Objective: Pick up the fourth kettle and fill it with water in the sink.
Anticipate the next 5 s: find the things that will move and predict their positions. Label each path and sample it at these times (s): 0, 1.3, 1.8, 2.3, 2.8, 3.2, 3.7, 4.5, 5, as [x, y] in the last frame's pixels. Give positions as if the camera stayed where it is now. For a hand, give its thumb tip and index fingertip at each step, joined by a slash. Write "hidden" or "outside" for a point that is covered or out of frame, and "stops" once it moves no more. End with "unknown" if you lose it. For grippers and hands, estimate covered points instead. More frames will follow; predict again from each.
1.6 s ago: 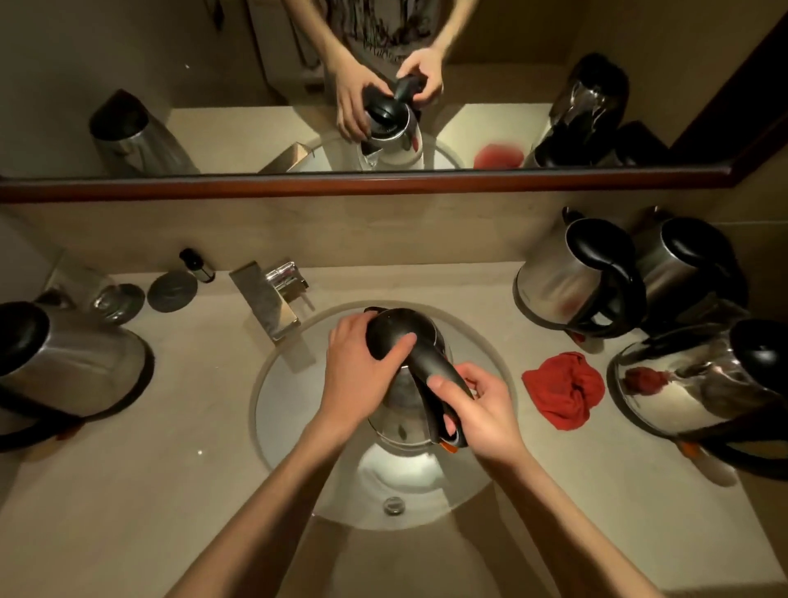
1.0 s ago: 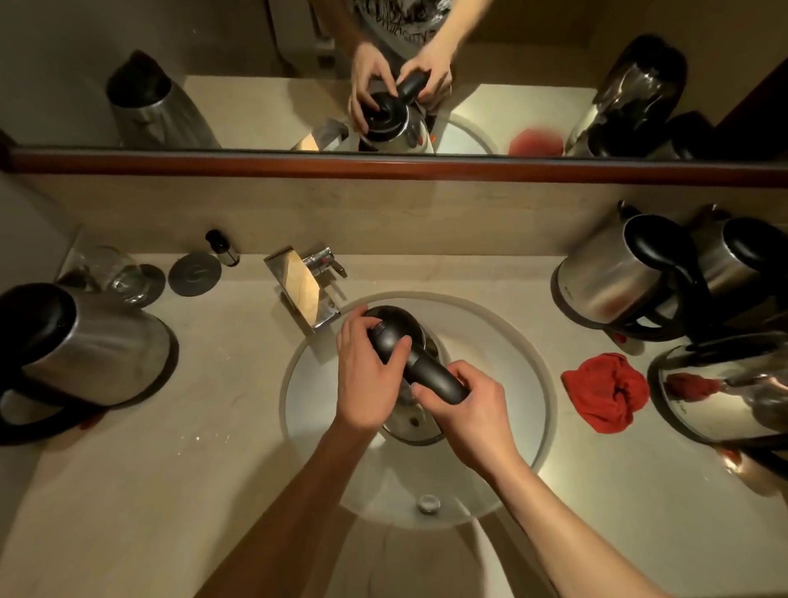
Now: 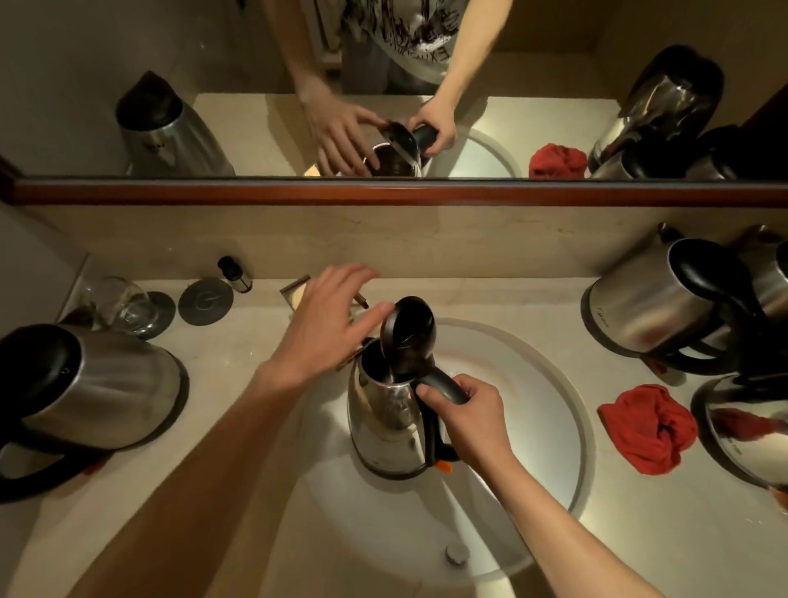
steel electric kettle with black lid and handle: [396, 404] [372, 407] stops
left hand: [392, 301]/[379, 271] [374, 293]/[369, 285] stops
right hand: [420, 388]/[446, 407] [402, 393]/[421, 413] stops

